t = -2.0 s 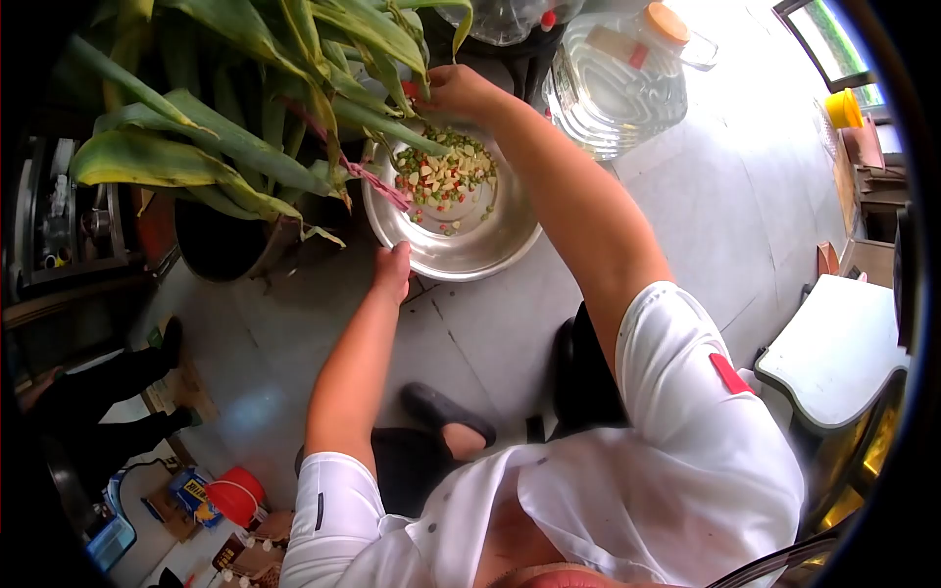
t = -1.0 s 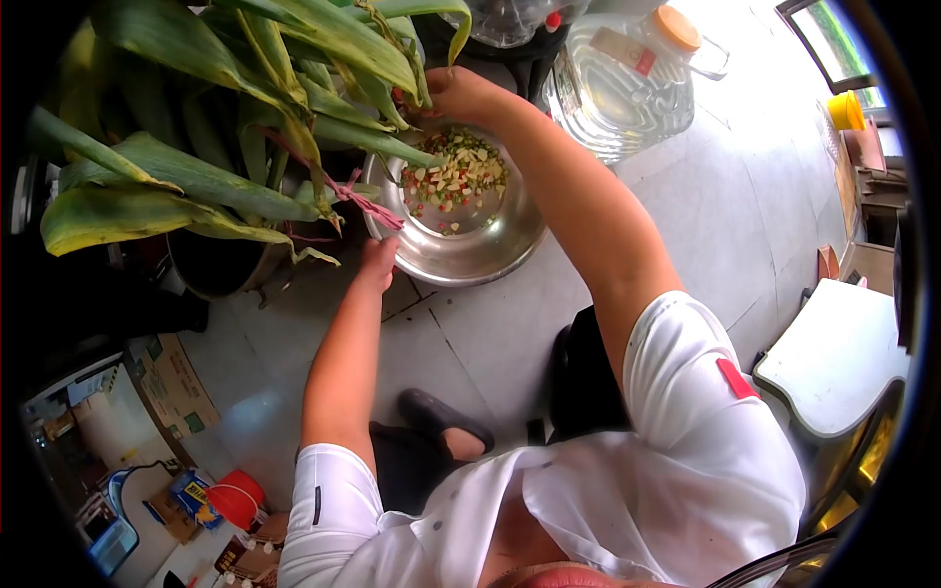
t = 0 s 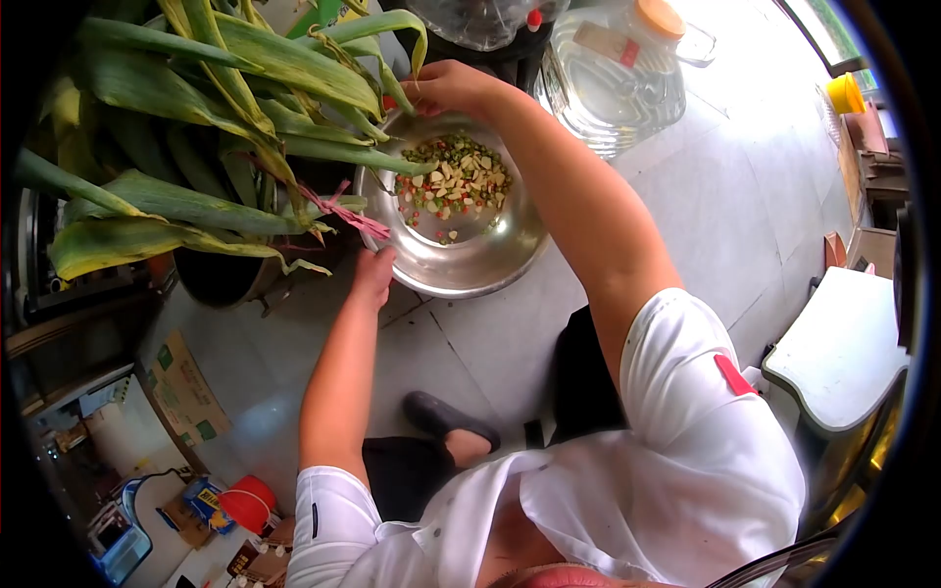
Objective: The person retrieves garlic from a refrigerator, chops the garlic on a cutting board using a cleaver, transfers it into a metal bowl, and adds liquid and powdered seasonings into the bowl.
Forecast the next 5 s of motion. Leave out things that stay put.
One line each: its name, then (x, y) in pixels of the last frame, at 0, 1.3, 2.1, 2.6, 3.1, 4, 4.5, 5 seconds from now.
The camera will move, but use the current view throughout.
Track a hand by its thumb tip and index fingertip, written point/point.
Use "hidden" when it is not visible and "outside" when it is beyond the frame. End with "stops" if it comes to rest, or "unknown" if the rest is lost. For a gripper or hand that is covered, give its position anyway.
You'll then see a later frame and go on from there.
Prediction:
right hand: (397, 89)/(400, 96) (378, 128)/(393, 109) (383, 142)/(390, 121) (382, 115)/(380, 119) (383, 126)/(377, 117) stops

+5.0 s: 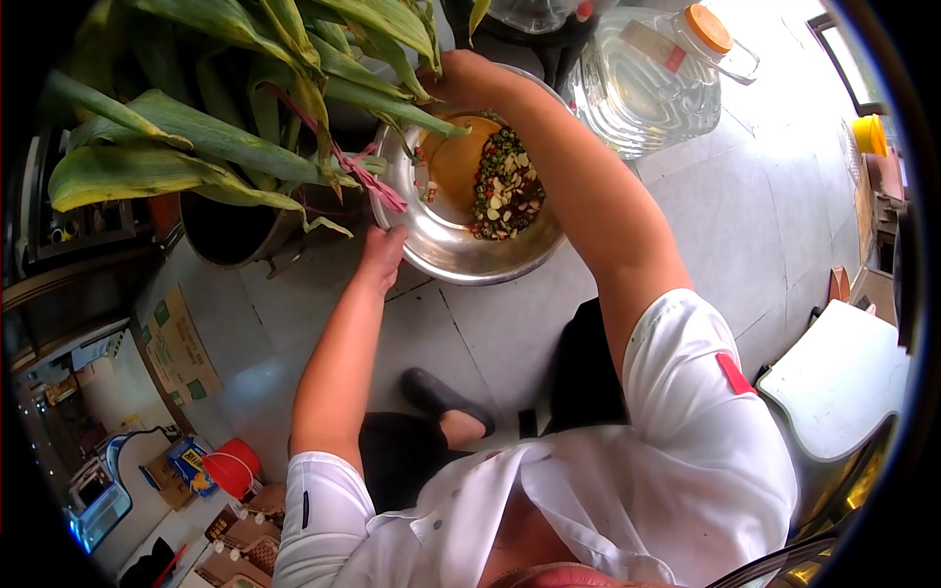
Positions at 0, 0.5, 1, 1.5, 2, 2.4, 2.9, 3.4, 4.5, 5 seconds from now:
stainless steel mixing bowl: (475, 178) (474, 179) (480, 175) (514, 242) (425, 449) outside hidden hidden hidden hidden
left hand: (406, 229)/(406, 213) (403, 229)/(406, 214) (409, 227)/(415, 223) (442, 294)/(445, 285) (374, 543)/(375, 517) outside unknown
right hand: (419, 96)/(415, 84) (416, 88)/(416, 92) (544, 153)/(541, 92) (673, 459)/(668, 450) outside/(617, 579) outside outside (23, 289)/(32, 277) unknown

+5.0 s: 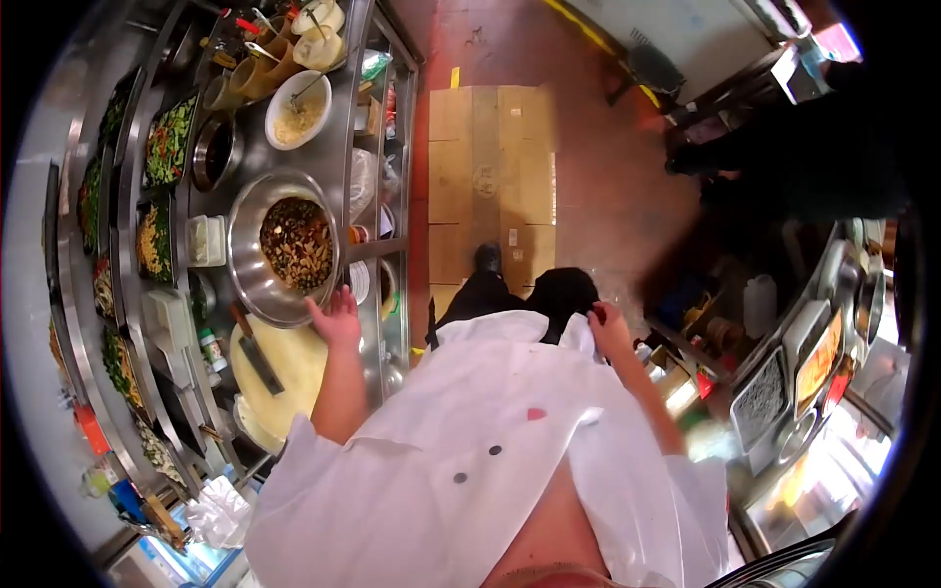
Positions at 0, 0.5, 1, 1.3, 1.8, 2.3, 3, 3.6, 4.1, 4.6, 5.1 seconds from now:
clear seasoning jar with red label: (359, 234) (359, 234) (352, 242) (357, 247) (444, 177) (418, 104) (223, 270) (241, 280) (256, 304) (251, 293) (250, 291)
orange jar lid: (350, 235) (350, 235) (339, 241) (339, 246) (435, 174) (418, 96) (192, 241) (176, 234) (248, 164) (278, 135) (282, 139)
left hand: (311, 296)/(331, 290) (425, 236)/(419, 242) (361, 241)/(322, 248) (361, 235)/(330, 255) (452, 180)/(417, 171) (453, 121)/(387, 82) (215, 283)/(217, 276) (221, 312)/(225, 276) (230, 325)/(248, 310) (227, 311)/(241, 298) (225, 312)/(238, 296)
right hand: (593, 310)/(598, 304) (596, 235)/(596, 224) (580, 235)/(575, 225) (576, 236)/(571, 227) (579, 211)/(577, 199) (440, 131)/(417, 77) (184, 258)/(202, 234) (196, 224)/(161, 263) (239, 167)/(245, 164) (269, 134)/(277, 134) (273, 140)/(282, 140)

